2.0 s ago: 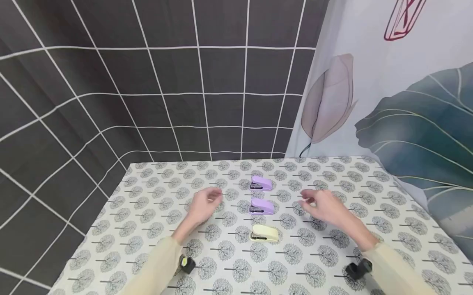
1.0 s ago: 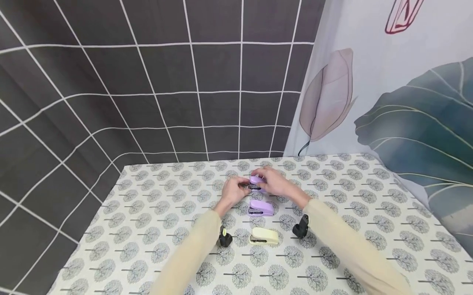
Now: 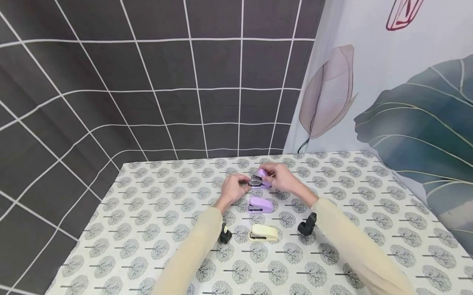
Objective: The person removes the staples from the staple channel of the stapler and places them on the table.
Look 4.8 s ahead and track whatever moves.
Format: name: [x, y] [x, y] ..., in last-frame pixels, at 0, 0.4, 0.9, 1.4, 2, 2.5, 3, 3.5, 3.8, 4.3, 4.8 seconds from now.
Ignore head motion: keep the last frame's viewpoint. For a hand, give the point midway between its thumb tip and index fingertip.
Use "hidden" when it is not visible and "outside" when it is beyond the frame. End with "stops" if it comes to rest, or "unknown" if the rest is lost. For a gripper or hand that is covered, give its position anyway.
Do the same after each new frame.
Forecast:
right hand: [265, 174] [274, 173] [282, 175] [285, 180] [267, 177] [260, 186] [259, 185] [260, 185] [259, 185] stops

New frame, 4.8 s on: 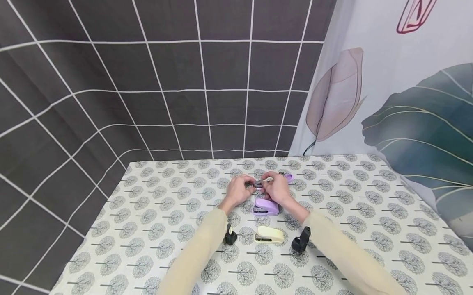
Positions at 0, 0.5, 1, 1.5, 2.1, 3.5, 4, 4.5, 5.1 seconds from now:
purple stapler: [259, 186] [262, 186] [273, 184] stops
strip of staples: [265, 180] [271, 178] [282, 176] [297, 177] [301, 182] [298, 185] [301, 185] [301, 185] hidden
left hand: [259, 187] [259, 188] [259, 187] [260, 187] [260, 188] [260, 187] [259, 187] [252, 187] [260, 209]
right hand: [266, 183] [271, 180] [286, 176] [304, 174] [309, 183] [306, 187] [310, 186] [313, 187] [273, 205]

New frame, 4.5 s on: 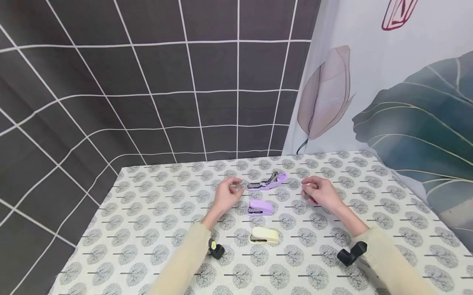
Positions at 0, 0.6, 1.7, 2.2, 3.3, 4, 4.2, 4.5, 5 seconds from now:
purple stapler: [261, 208] [261, 208] [257, 205] [261, 205] [267, 206] stops
left hand: [246, 188] [254, 210] stops
right hand: [306, 185] [267, 205] [257, 207] [264, 203] [280, 203] [290, 206] [290, 206] [288, 200] [279, 196]

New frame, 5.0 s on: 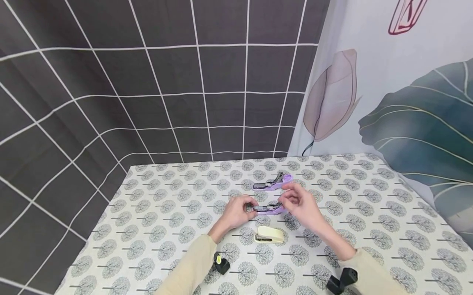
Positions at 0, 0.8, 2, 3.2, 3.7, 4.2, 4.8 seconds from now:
purple stapler: [273, 208] [261, 209] [260, 210] [260, 211] [262, 209] [269, 209] [274, 207]
strip of staples: hidden hidden hidden [265, 204] [270, 202] [279, 198] [288, 196]
right hand: [284, 196] [268, 212] [265, 212] [265, 208] [269, 204] [279, 201] [295, 198]

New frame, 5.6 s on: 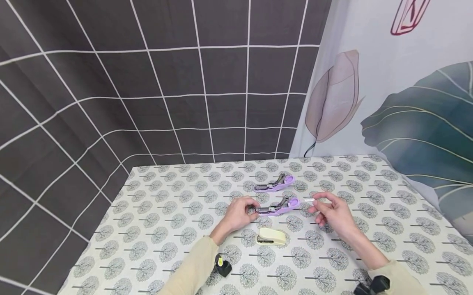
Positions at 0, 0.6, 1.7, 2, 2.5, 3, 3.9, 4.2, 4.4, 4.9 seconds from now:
strip of staples: [308, 200] [309, 208] [307, 209] [307, 209] [308, 210] hidden hidden hidden hidden hidden
left hand: [263, 213] [263, 213] [263, 213] [263, 213] [263, 213] [260, 211] [265, 243] stops
right hand: [317, 202] [317, 208] [316, 213] [316, 214] [320, 212] [310, 215] [274, 236] [270, 237] stops

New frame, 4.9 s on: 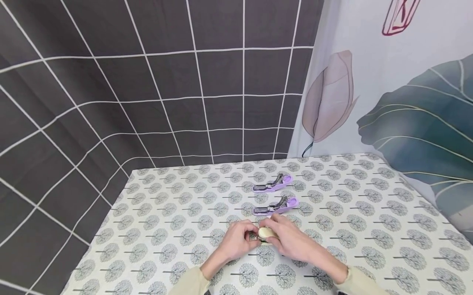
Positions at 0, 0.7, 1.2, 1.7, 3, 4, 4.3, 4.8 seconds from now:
pale yellow stapler: [266, 235] [269, 235] [273, 236] [277, 236] [281, 236] [269, 238] [267, 239] [265, 239]
right hand: [266, 236] [273, 234] [282, 231] [289, 232] [299, 236] [275, 242] [271, 243] [268, 243]

